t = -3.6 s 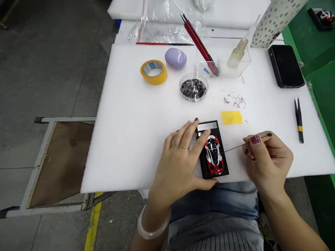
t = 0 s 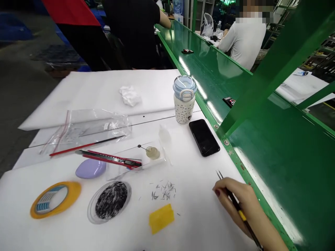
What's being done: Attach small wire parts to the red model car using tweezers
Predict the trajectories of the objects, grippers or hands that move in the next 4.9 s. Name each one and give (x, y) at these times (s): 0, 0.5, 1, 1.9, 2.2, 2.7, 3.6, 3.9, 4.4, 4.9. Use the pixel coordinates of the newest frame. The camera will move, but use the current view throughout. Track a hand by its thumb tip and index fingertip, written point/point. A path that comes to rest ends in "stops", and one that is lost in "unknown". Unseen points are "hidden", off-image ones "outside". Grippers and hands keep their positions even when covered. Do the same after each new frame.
black tweezers with yellow band: (237, 208) (227, 165) (201, 124) (190, 201) (177, 176) (182, 172) (198, 207) (189, 172) (190, 170) (185, 197)
right hand: (220, 188)/(216, 192) (219, 158)/(217, 157) (191, 129)/(202, 120) (156, 208)/(165, 191) (152, 198)/(169, 188) (156, 188)/(171, 185) (162, 209)/(181, 210) (164, 181)/(177, 187) (165, 180)/(175, 184) (152, 208)/(174, 201)

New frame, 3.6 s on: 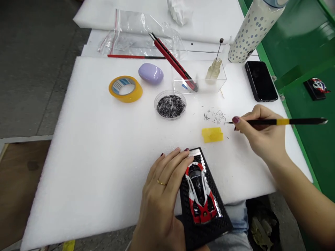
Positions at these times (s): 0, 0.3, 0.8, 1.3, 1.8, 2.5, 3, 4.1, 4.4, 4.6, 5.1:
red and white model car on black base: (200, 195) (202, 194) (201, 193) (202, 194) (202, 195) (201, 190) (205, 189) stops
black tweezers with yellow band: (275, 122) (256, 98) (254, 100) (260, 110) (253, 136) (260, 168) (253, 176) (249, 176) (248, 176) (249, 176) (251, 173)
left hand: (190, 206)/(192, 158) (193, 204)/(192, 158) (183, 188)/(192, 158) (186, 196)/(193, 159) (192, 202)/(193, 159) (186, 187)/(189, 160) (192, 191)/(190, 161) (192, 193)/(190, 161) (191, 194)/(189, 160) (191, 194)/(189, 161) (195, 194)/(189, 161)
right hand: (231, 117)/(245, 126) (223, 103)/(239, 111) (219, 106)/(233, 110) (226, 110)/(239, 118) (213, 138)/(229, 141) (235, 162)/(247, 172) (223, 172)/(237, 183) (222, 173)/(234, 182) (221, 174)/(234, 183) (221, 174)/(235, 182) (231, 171)/(241, 177)

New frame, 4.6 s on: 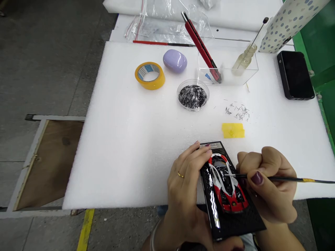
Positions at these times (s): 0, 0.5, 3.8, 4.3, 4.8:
red and white model car on black base: (228, 185) (228, 186) outside outside outside
black tweezers with yellow band: (285, 178) (289, 176) outside outside outside
right hand: (250, 172)/(265, 183) (265, 171)/(272, 179) outside outside outside

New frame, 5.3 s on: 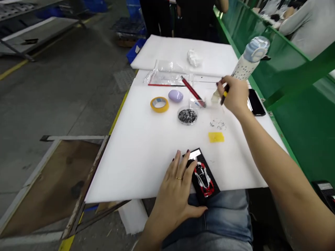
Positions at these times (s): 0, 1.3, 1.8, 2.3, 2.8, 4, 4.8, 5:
red and white model car on black base: (203, 176) (203, 177) (199, 181) (202, 181) (199, 182) (199, 181) (204, 177) (205, 176)
black tweezers with yellow band: (225, 94) (265, 123) (245, 111) (234, 144) (252, 155) (239, 129) (241, 151) (236, 161)
thin glue needle with dark knob: (218, 89) (243, 109) (222, 87) stops
left hand: (201, 202)/(195, 163) (206, 199)/(194, 161) (201, 198)/(194, 163) (211, 214)/(196, 163) (201, 219)/(193, 163) (190, 180)/(194, 160) (193, 176)/(196, 158) (196, 179)/(198, 157)
right hand: (219, 83)/(220, 86) (244, 92)/(245, 104) (236, 93)/(229, 93) (220, 150)/(218, 156) (237, 151)/(225, 149) (219, 133)/(225, 136) (227, 149)/(234, 155) (221, 159)/(228, 166)

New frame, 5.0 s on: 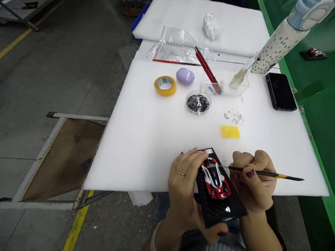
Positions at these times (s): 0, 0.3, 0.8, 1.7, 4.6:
red and white model car on black base: (217, 181) (218, 182) (219, 183) (220, 184) outside
red and white model car on black base: (314, 54) (314, 54) (314, 54) (314, 54) (203, 179)
black tweezers with yellow band: (267, 174) (261, 174) (259, 173) (259, 172) (230, 222)
left hand: (206, 182)/(209, 156) (211, 187)/(210, 157) (207, 179)/(208, 157) (213, 190)/(208, 156) (174, 174)/(172, 142)
right hand: (245, 166)/(252, 175) (238, 171)/(246, 177) (237, 170)/(244, 176) (243, 170)/(248, 172) (208, 216)/(210, 191)

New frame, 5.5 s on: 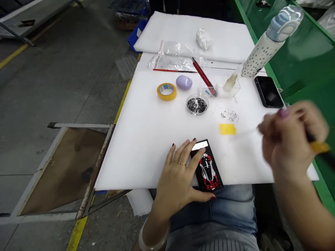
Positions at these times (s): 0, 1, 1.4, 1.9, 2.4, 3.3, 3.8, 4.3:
red and white model car on black base: (207, 168) (207, 168) (207, 168) (209, 167) (210, 168) (212, 168) (217, 165) (216, 165)
black tweezers with yellow band: (314, 145) (300, 135) (264, 72) (257, 144) (260, 144) (270, 135) (258, 168) (257, 170)
thin glue needle with dark knob: (256, 130) (264, 113) (244, 67) (239, 72) stops
left hand: (217, 196)/(203, 149) (212, 200)/(204, 150) (205, 193)/(204, 150) (209, 196)/(202, 151) (210, 196)/(202, 151) (214, 197)/(204, 150) (231, 201)/(208, 148) (231, 199)/(209, 149)
right hand: (251, 120)/(257, 122) (273, 103)/(271, 120) (255, 49)/(255, 64) (234, 153)/(232, 153) (234, 150)/(235, 152) (241, 134)/(247, 138) (235, 163)/(241, 171) (233, 166)/(239, 171)

